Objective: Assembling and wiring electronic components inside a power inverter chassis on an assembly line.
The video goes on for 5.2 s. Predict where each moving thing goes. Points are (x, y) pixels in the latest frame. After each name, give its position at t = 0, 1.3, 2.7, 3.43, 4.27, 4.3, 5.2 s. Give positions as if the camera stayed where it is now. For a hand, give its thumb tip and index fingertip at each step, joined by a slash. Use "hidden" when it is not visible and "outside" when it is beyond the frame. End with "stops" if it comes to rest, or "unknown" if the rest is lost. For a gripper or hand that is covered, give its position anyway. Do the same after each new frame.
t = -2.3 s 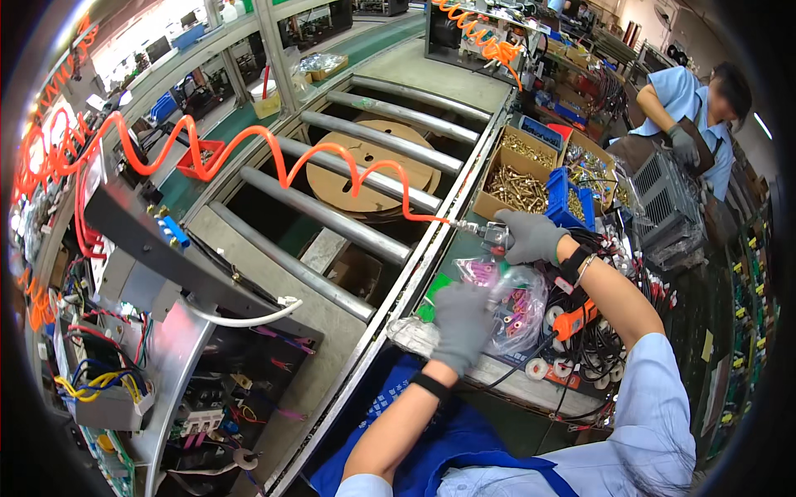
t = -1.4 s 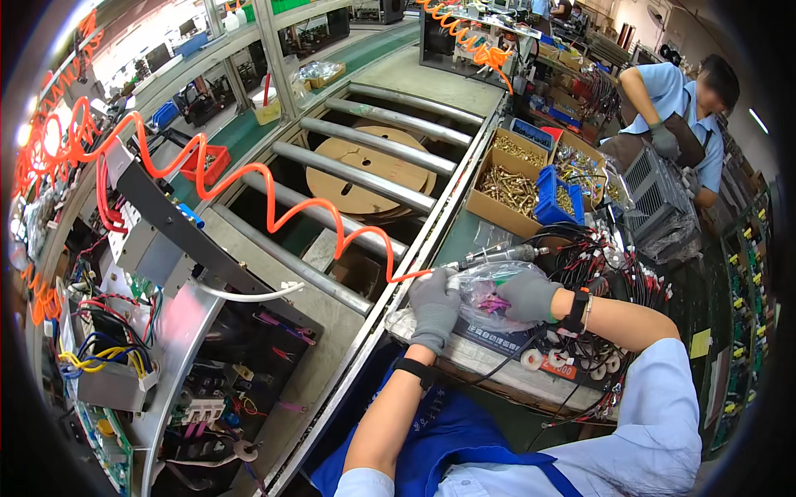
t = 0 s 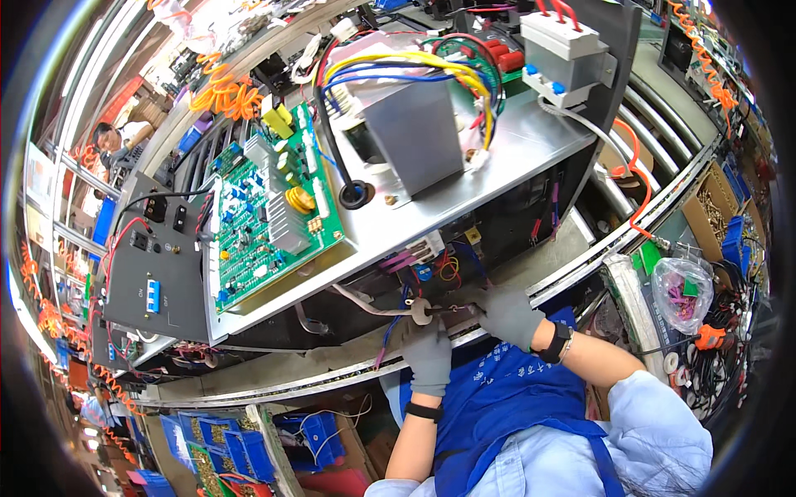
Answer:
white sleeved cable with ferrite ring: (419, 311) (436, 303) hidden hidden (429, 313) (429, 313) (427, 306)
left hand: (438, 323)/(435, 316) (318, 463)/(310, 458) (265, 488)/(252, 482) (256, 490)/(251, 486) (264, 440)/(263, 438) (261, 449)/(260, 448) (395, 369)/(397, 359)
right hand: (472, 310)/(472, 303) (467, 321)/(465, 312) (363, 383)/(356, 374) (355, 395)/(353, 386) (399, 397)/(394, 393) (406, 393)/(401, 388) (438, 320)/(444, 317)

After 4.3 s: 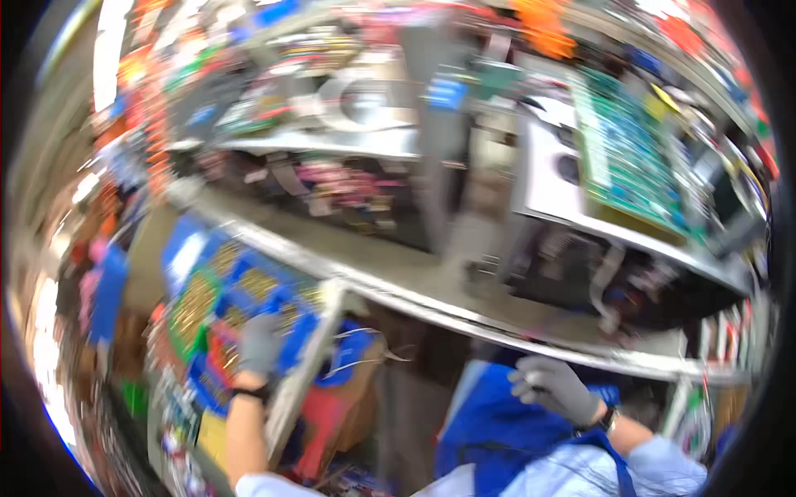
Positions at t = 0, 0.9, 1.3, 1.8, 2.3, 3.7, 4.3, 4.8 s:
white sleeved cable with ferrite ring: (609, 321) (592, 314) (605, 314) stops
left hand: (289, 329)/(285, 326) (532, 347)/(535, 339) (583, 361)/(587, 349) (592, 340)/(584, 345) (330, 315)/(320, 299) (183, 311)/(184, 312) (183, 322)/(188, 316) (176, 327)/(192, 310)
right hand: (532, 374)/(519, 367) (573, 330)/(577, 330) (590, 375)/(591, 364) (635, 346)/(637, 339) (604, 374)/(604, 359) (543, 364)/(545, 346) (539, 365)/(541, 347) (535, 379)/(537, 361)

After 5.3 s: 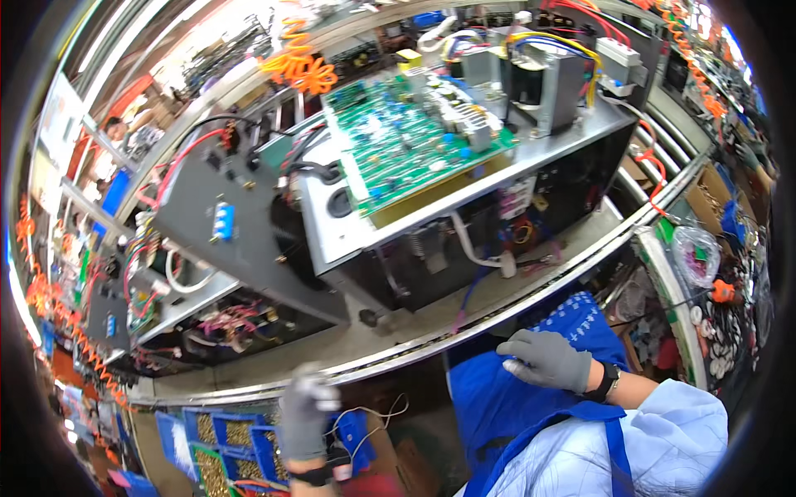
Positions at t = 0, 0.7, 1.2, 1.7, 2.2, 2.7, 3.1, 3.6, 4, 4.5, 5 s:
silver pneumatic screwdriver: (684, 224) (684, 224) (684, 224) (689, 230) (694, 236) (692, 228) (722, 171) (690, 211) (626, 308) (600, 332) (610, 336)
left hand: (309, 388)/(319, 376) (484, 307)/(476, 296) (473, 314)/(462, 300) (477, 322)/(464, 312) (509, 320)/(498, 310) (552, 305)/(548, 296) (569, 300)/(564, 292) (648, 275)/(634, 232) (592, 307)/(600, 287) (489, 307)/(481, 294) (519, 290)/(518, 287)
right hand: (512, 365)/(506, 350) (573, 320)/(568, 307) (581, 310)/(576, 297) (605, 296)/(602, 283) (700, 239)/(700, 229) (694, 242)/(694, 230) (711, 174)/(714, 175) (697, 206)/(671, 201) (629, 301)/(610, 308) (613, 346)/(590, 340) (627, 359)/(597, 321)

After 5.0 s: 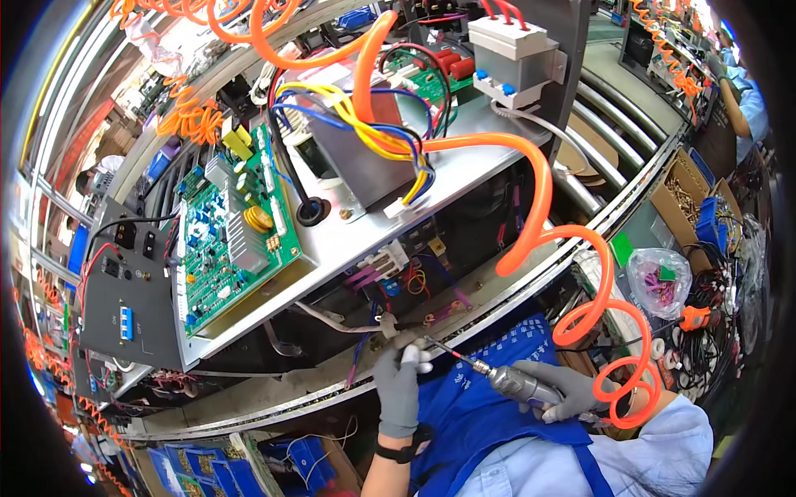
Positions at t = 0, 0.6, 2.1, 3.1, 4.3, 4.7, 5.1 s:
silver pneumatic screwdriver: (529, 390) (584, 372) (583, 358) (575, 349) (584, 332) (562, 347) (542, 350)
red and blue wires with ring terminals: (510, 221) (510, 221) (503, 241) (502, 260) (492, 241) (484, 253) (482, 256)
left hand: (411, 346)/(415, 339) (481, 300)/(484, 305) (501, 257)/(500, 257) (481, 262)/(481, 264) (486, 250)/(486, 245) (468, 262)/(469, 255) (434, 276)/(434, 259)
right hand: (544, 421)/(515, 370) (569, 407)/(547, 359) (561, 396)/(557, 338) (552, 389)/(545, 330) (561, 366)/(554, 314) (541, 377)/(528, 326) (558, 381)/(515, 345)

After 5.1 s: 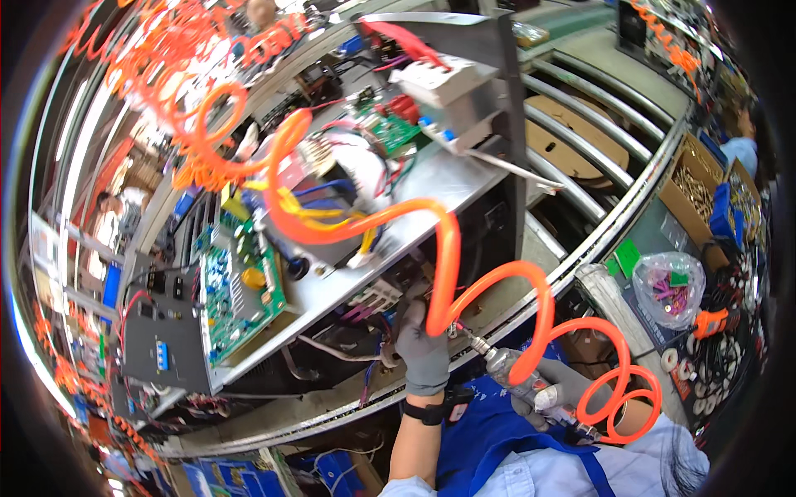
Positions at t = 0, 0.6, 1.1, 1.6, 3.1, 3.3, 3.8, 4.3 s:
silver pneumatic screwdriver: (525, 380) (541, 396) (527, 383) (526, 376) hidden (521, 382) (511, 385) (512, 382)
red and blue wires with ring terminals: (479, 283) (474, 288) (459, 292) (455, 286) (455, 273) stops
left hand: (435, 303)/(436, 286) (467, 274)/(447, 258) (447, 273)/(438, 262) (442, 274)/(439, 263) (436, 265)/(429, 256) (431, 264)/(425, 254) (438, 260)/(434, 250) (422, 269)/(428, 252)
right hand: (546, 408)/(511, 369) (560, 399)/(517, 370) (538, 388)/(501, 364) (530, 384)/(494, 355) unknown

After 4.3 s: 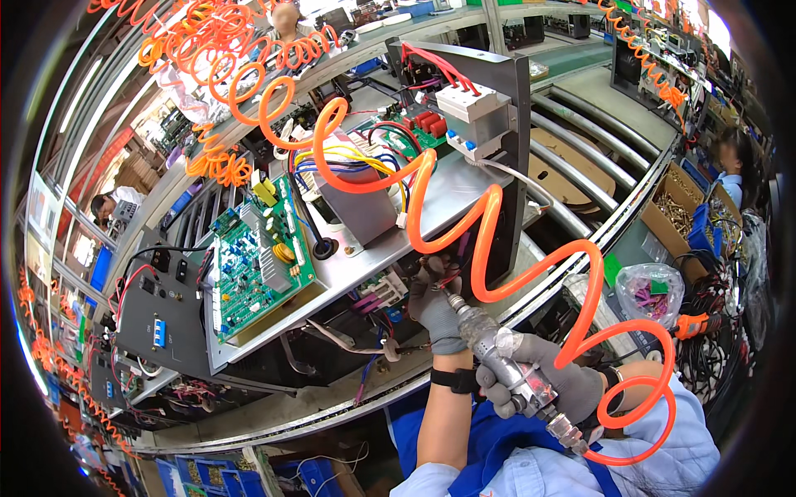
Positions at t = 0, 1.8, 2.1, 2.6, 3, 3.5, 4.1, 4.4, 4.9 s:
silver pneumatic screwdriver: (507, 362) (504, 368) (506, 365) (538, 363) (541, 382) (533, 389) (531, 393) (540, 389) (553, 372)
red and blue wires with ring terminals: (445, 276) (449, 267) (461, 252) (455, 261) (449, 268) stops
white sleeved cable with ferrite ring: (391, 349) (391, 349) (391, 349) (391, 349) (373, 365) (398, 364) (392, 362) stops
left hand: (419, 273)/(425, 258) (436, 282)/(448, 269) (444, 283)/(458, 269) (458, 302)/(449, 289) (423, 384)/(415, 377) (397, 371)/(389, 372) (402, 352)/(408, 344) (425, 332)/(427, 322) (430, 312)/(431, 303)
right hand: (513, 337)/(474, 352) (499, 350)/(469, 347) (502, 347)/(476, 338) (536, 361)/(497, 350) (555, 373)/(523, 376) (547, 378)/(510, 385) (547, 396)/(504, 390) (557, 396)/(513, 382) (575, 371)/(524, 372)

